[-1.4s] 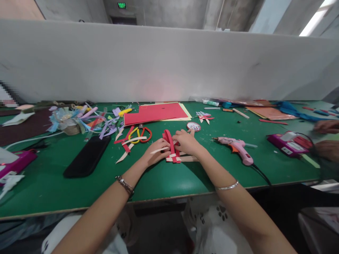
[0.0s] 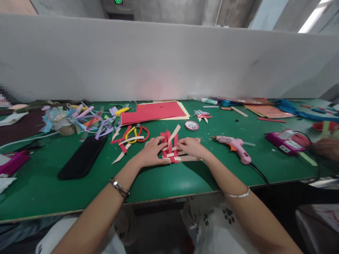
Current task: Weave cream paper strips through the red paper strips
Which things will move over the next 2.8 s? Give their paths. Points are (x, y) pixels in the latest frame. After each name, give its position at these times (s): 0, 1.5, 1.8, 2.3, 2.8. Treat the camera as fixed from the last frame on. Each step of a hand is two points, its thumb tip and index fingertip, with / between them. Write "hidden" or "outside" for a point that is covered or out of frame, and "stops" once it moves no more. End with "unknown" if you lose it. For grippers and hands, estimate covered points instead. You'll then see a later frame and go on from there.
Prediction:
cream paper strip: (174, 134) (178, 140) (175, 138) (176, 133) (178, 139)
left hand: (170, 163)/(168, 148) (170, 158)/(165, 152) (171, 154)/(167, 150) stops
right hand: (178, 144)/(178, 152) (176, 161)/(169, 150) (180, 146)/(171, 145) (172, 143)/(169, 136) (170, 140)/(171, 140)

